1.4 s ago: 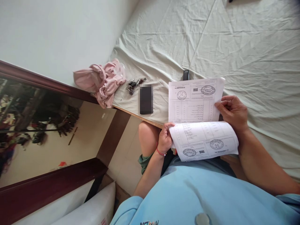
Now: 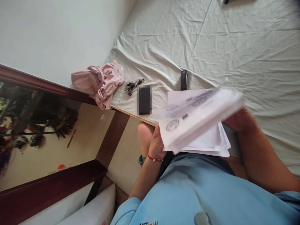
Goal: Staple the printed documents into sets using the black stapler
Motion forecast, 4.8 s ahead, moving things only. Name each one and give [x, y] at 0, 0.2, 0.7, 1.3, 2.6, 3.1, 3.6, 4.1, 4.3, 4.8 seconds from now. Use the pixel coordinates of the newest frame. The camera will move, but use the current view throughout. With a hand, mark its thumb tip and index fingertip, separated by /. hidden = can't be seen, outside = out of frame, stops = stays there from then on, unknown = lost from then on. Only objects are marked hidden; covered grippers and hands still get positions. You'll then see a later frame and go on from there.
stack of white printed papers: [197, 122] [191, 117] [182, 120] [189, 123] [200, 133] [203, 135] [203, 134] stops
left hand: [170, 127]/[166, 123] [170, 128]/[166, 122] [162, 138]/[159, 131] [167, 138]/[167, 134] [181, 121]/[182, 116] [180, 114]/[184, 117] [179, 114]/[181, 115] [177, 110]/[181, 114] [177, 109]/[181, 114] [179, 106]/[181, 113]
right hand: [236, 103]/[216, 94] [231, 102]/[220, 90] [222, 99]/[209, 105] [226, 98]/[206, 108] [202, 98]/[197, 84] [182, 105]/[181, 106] [178, 101]/[182, 104] [178, 103]/[177, 103] [178, 103]/[176, 103] [187, 96]/[190, 103]

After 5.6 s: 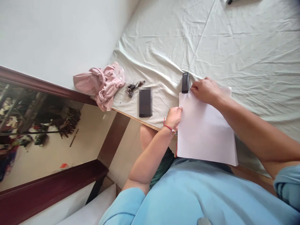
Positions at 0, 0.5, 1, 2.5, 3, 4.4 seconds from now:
stack of white printed papers: [205, 128] [206, 128] [205, 133] [207, 113] [203, 119] [199, 139]
left hand: [185, 104]/[183, 112] [185, 106]/[187, 110] [180, 112]/[178, 120] [183, 131]/[183, 134] [184, 142]/[188, 144] unknown
right hand: [190, 88]/[192, 93] [192, 92]/[179, 91] [205, 90]/[203, 76] [230, 104]/[230, 100] [224, 106]/[223, 103] [258, 146]/[244, 140]

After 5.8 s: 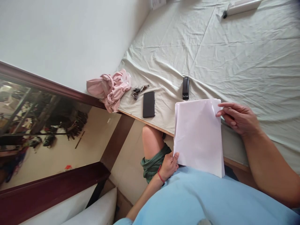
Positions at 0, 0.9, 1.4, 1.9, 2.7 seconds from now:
stack of white printed papers: [198, 136] [196, 135] [184, 145] [197, 135] [197, 133]
right hand: [222, 108]/[219, 105] [219, 108]/[221, 109] [217, 173]/[213, 180] [223, 113]/[221, 115] [215, 119]/[217, 117]

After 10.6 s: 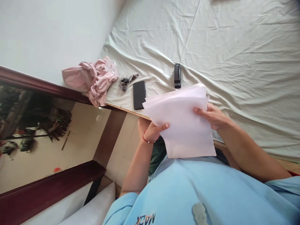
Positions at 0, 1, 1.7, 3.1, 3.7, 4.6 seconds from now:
stack of white printed papers: [184, 122] [188, 126] [194, 126] stops
left hand: [168, 123]/[167, 114] [175, 119]/[175, 120] [181, 124]/[177, 129] [171, 121]/[170, 129] [170, 119]/[168, 128] [172, 115]/[170, 124]
right hand: [193, 108]/[188, 108] [176, 100]/[175, 103] [172, 103]/[171, 103] [178, 94]/[176, 99] [176, 97]/[167, 92] [180, 90]/[180, 95]

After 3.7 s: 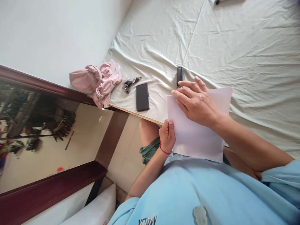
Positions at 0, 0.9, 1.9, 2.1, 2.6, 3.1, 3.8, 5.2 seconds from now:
stack of white printed papers: [197, 127] [195, 127] [198, 120] [198, 119] [197, 117] [197, 117] [186, 127] [187, 119]
left hand: [172, 121]/[170, 130] [174, 117]/[172, 126] [173, 121]/[173, 130] [174, 122]/[173, 131] [172, 121]/[172, 131] [173, 121]/[172, 131] [164, 136]/[165, 144] [172, 115]/[172, 110]
right hand: [178, 99]/[169, 94] [182, 92]/[182, 97] [183, 85]/[185, 90] [184, 85]/[185, 89] [186, 75]/[186, 78] [172, 78]/[170, 72] [221, 79]/[214, 76] [190, 107]/[190, 99]

